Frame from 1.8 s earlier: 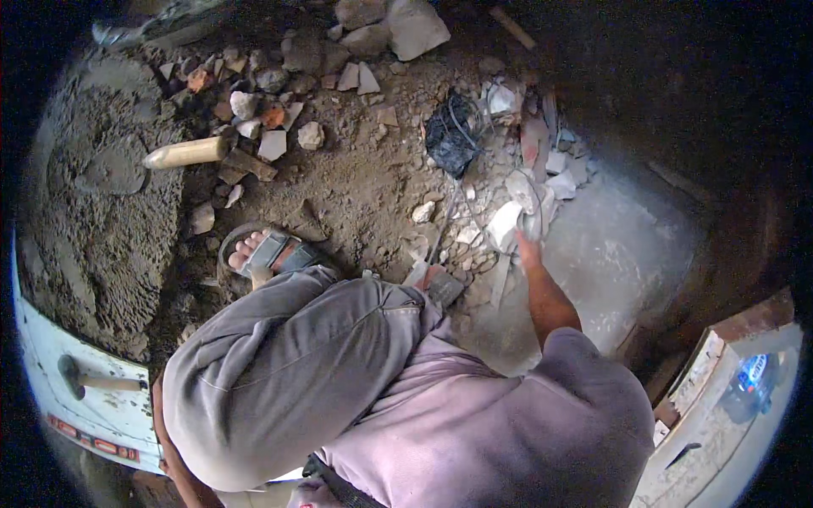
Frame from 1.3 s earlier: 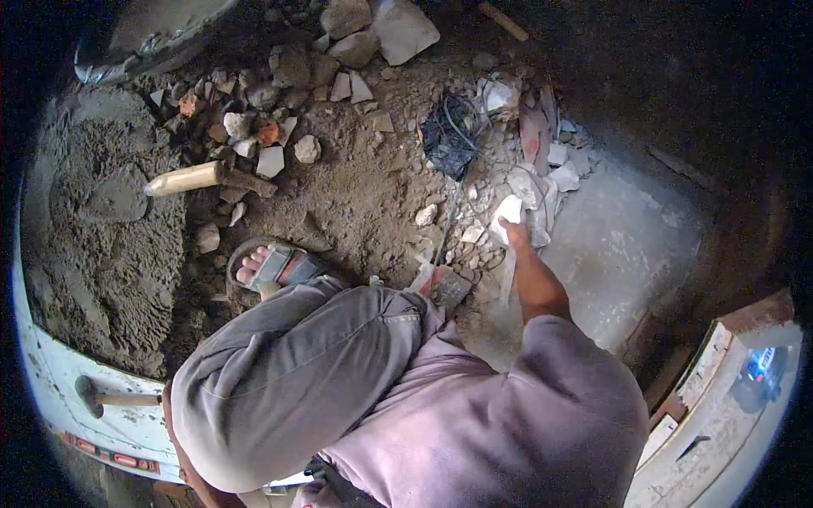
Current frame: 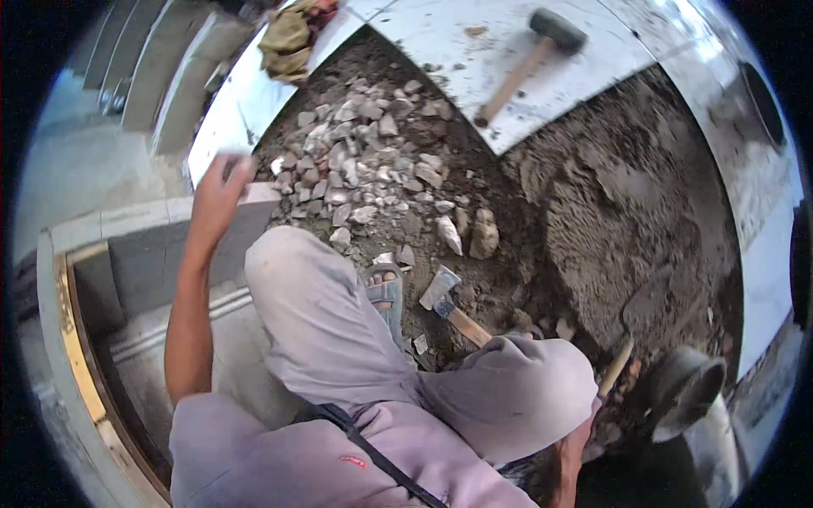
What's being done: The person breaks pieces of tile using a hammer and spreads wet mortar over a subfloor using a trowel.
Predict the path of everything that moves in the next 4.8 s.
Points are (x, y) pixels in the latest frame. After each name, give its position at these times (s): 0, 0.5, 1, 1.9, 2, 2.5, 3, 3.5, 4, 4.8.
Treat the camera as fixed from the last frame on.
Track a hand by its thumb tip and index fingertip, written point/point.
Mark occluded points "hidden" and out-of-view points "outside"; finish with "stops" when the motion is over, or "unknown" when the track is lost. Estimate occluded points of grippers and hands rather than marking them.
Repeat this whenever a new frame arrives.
large whitish stone chunk: hidden (414, 166) (383, 203) (383, 203) (383, 203) (383, 203) (394, 217) (407, 227) (401, 225) (388, 228)
hatchet-style hammer with wooden handle: (455, 314) (455, 314) (455, 314) (459, 253) (452, 253) (436, 147) (411, 138) (414, 203) (435, 204) (464, 153)
left hand: (248, 160)/(250, 163) (323, 483)/(332, 475) (332, 492)/(338, 490) (334, 457)/(344, 458) (333, 450)/(333, 451) (345, 254)/(331, 218) (388, 236)/(362, 190) (402, 252)/(371, 216) (398, 258)/(368, 220) (394, 257)/(356, 230)
right hand: (558, 413)/(583, 389) (422, 184)/(429, 126) (464, 285)/(473, 273) (482, 281)/(474, 255) (470, 284)/(461, 258) (363, 227)/(396, 215) (405, 208)/(417, 195) (419, 246)/(430, 227) (446, 241)/(455, 227) (407, 252)/(429, 232)

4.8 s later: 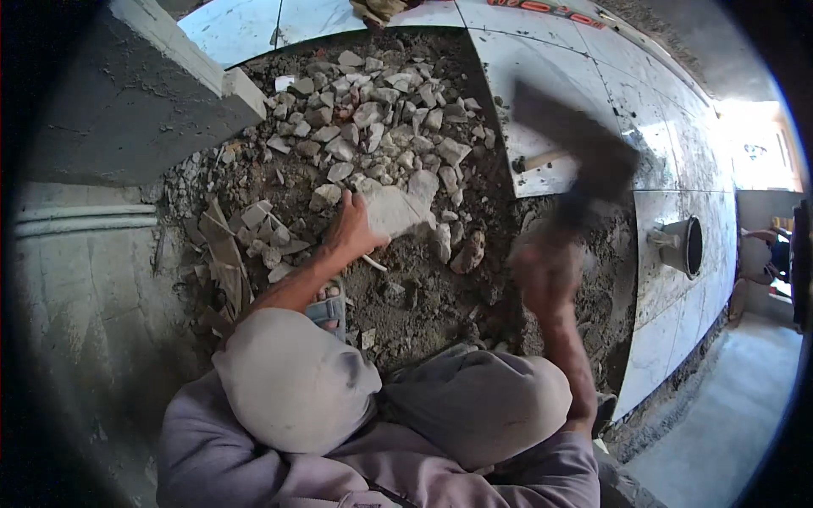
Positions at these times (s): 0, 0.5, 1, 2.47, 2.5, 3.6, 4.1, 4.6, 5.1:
hatchet-style hammer with wooden handle: (574, 203) (453, 201) (435, 234) (475, 164) (504, 159) (434, 220) (496, 194) (651, 233) (464, 210)
left hand: (383, 242)/(354, 198) (374, 238)/(344, 194) (384, 243)/(355, 195) (373, 236)/(355, 191) (377, 236)/(359, 191) (376, 233)/(357, 198) (381, 236)/(362, 207) (372, 242)/(351, 215) (379, 229)/(371, 189)
right hand: (503, 247)/(513, 239) (448, 241)/(459, 239) (444, 276)/(453, 269) (474, 224)/(481, 219) (490, 217)/(497, 212) (451, 256)/(458, 250) (469, 231)/(469, 228) (506, 229)/(503, 213) (462, 269)/(469, 276)

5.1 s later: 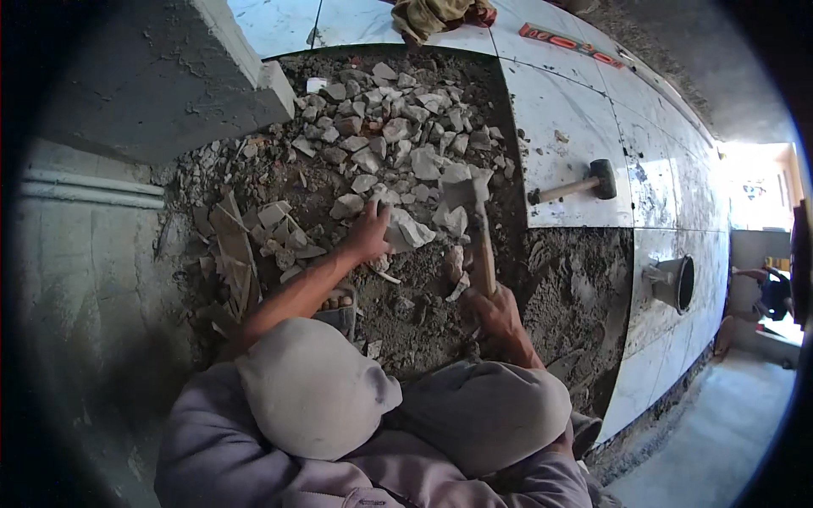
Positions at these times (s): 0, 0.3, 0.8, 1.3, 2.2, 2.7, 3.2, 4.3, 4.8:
large whitish stone chunk: (408, 230) (394, 234) (393, 236) (390, 233) (389, 238) (398, 237) (397, 237) (386, 242) (395, 243)
hatchet-style hammer with wooden handle: (483, 237) (693, 316) (516, 212) (431, 237) (683, 302) (439, 259) (654, 210) (440, 241) (427, 260)
left hand: (390, 245)/(388, 205) (375, 250)/(367, 222) (376, 250)/(368, 223) (375, 248)/(365, 224) (349, 232)/(341, 221) (377, 244)/(387, 210) (376, 260)/(377, 228) (377, 256)/(361, 222) (343, 224)/(343, 210)
right hand: (474, 292)/(478, 299) (550, 256)/(547, 233) (488, 281)/(492, 280) (446, 294)/(449, 290) (529, 260)/(533, 262) (441, 307)/(441, 299) (534, 264)/(536, 255) (450, 293)/(454, 295) (455, 297)/(457, 294)

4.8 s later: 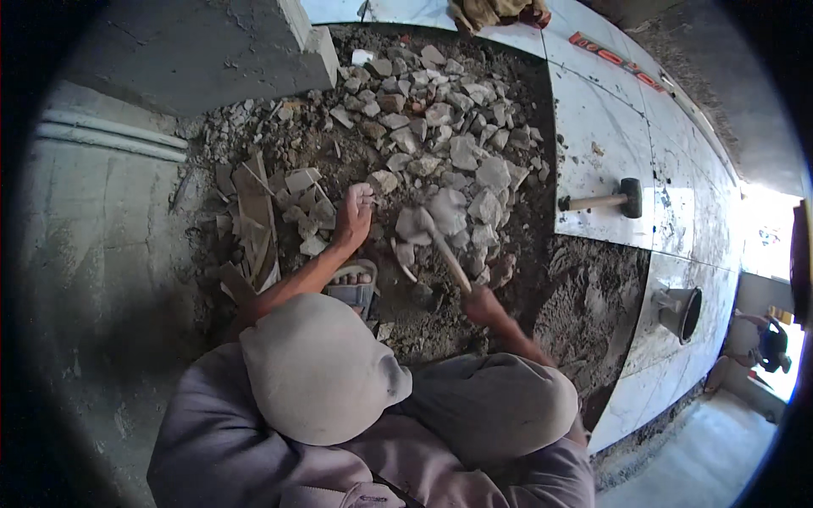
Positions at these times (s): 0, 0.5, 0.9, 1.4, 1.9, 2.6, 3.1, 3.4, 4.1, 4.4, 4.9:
large whitish stone chunk: (412, 226) (402, 227) (401, 210) (401, 200) (401, 200) hidden hidden hidden hidden hidden hidden
hatchet-style hammer with wooden handle: (442, 248) (687, 300) (528, 226) (701, 334) (670, 198) (531, 174) (633, 217) (472, 210) (515, 167) (482, 155) (635, 289)
left hand: (361, 202)/(362, 187) (393, 241)/(386, 209) (394, 223)/(395, 198) (385, 221)/(372, 197) (368, 219)/(362, 205) (355, 217)/(348, 198) (364, 210)/(350, 195) (360, 201)/(352, 184) (359, 212)/(353, 189) stops
right hand: (466, 288)/(468, 284) (558, 258)/(552, 245) (498, 276)/(506, 263) (555, 265)/(548, 250) (536, 252)/(536, 233) (485, 238)/(488, 239) (538, 229)/(539, 223) (476, 263)/(480, 265) (501, 227)/(505, 226) (490, 210)/(494, 206) (528, 266)/(528, 261)

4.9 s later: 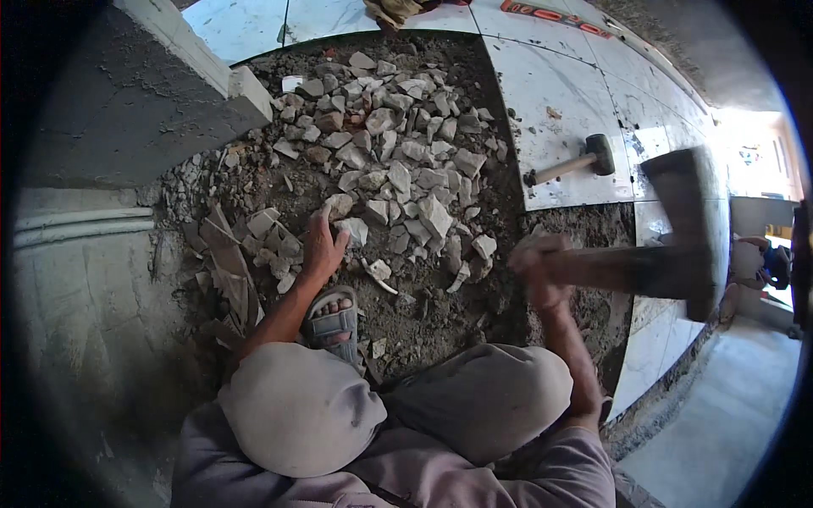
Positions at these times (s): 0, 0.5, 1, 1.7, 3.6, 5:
hatchet-style hammer with wooden handle: (635, 269) (647, 270) (565, 206) (631, 201) (392, 245) (392, 247)
left hand: (348, 232)/(332, 205) (348, 231)/(331, 202) (352, 239)/(336, 212) (359, 237)/(344, 210) (330, 220)/(320, 205) (319, 252)/(306, 233)
right hand: (519, 262)/(519, 256) (527, 270)/(528, 263) (507, 277)/(508, 271) (540, 225)/(537, 224) (433, 293)/(434, 288) (423, 276)/(431, 264)

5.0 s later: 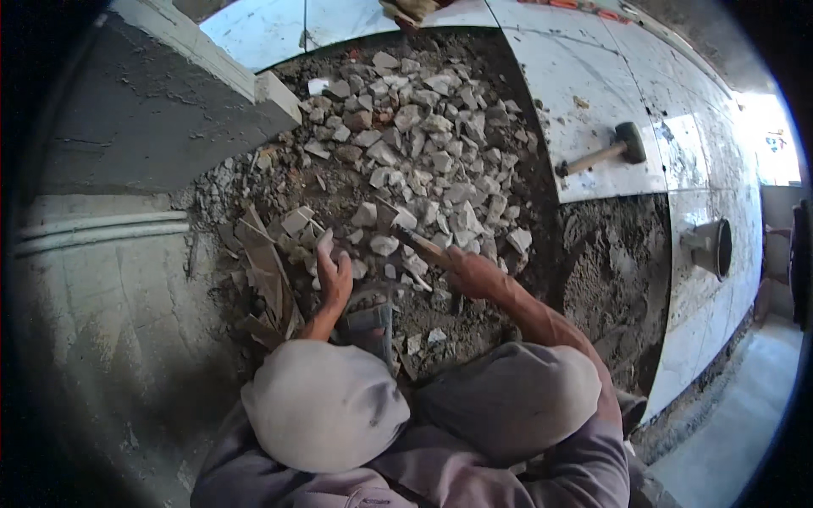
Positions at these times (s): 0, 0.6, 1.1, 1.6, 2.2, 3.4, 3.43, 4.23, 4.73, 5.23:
hatchet-style hammer with wooden handle: (417, 241) (394, 212) (472, 196) (525, 87) (496, 87) (497, 151) (495, 156) (485, 150) (455, 170) (462, 176)
left hand: (344, 250)/(330, 232) (332, 251)/(320, 233) (344, 248)/(333, 226) (363, 245)/(350, 222) (363, 244)/(349, 223) (370, 241)/(358, 220) (374, 241)/(362, 219) (365, 248)/(353, 227) (368, 246)/(355, 223) (391, 191)/(378, 167)
right hand: (449, 270)/(457, 257) (424, 252)/(437, 241) (481, 256)/(492, 242) (513, 152)/(528, 141) (486, 150)/(496, 146) (499, 193)/(501, 172) (501, 208)/(498, 186) (514, 201)/(512, 168) (461, 226)/(471, 195) (457, 215)/(471, 204)

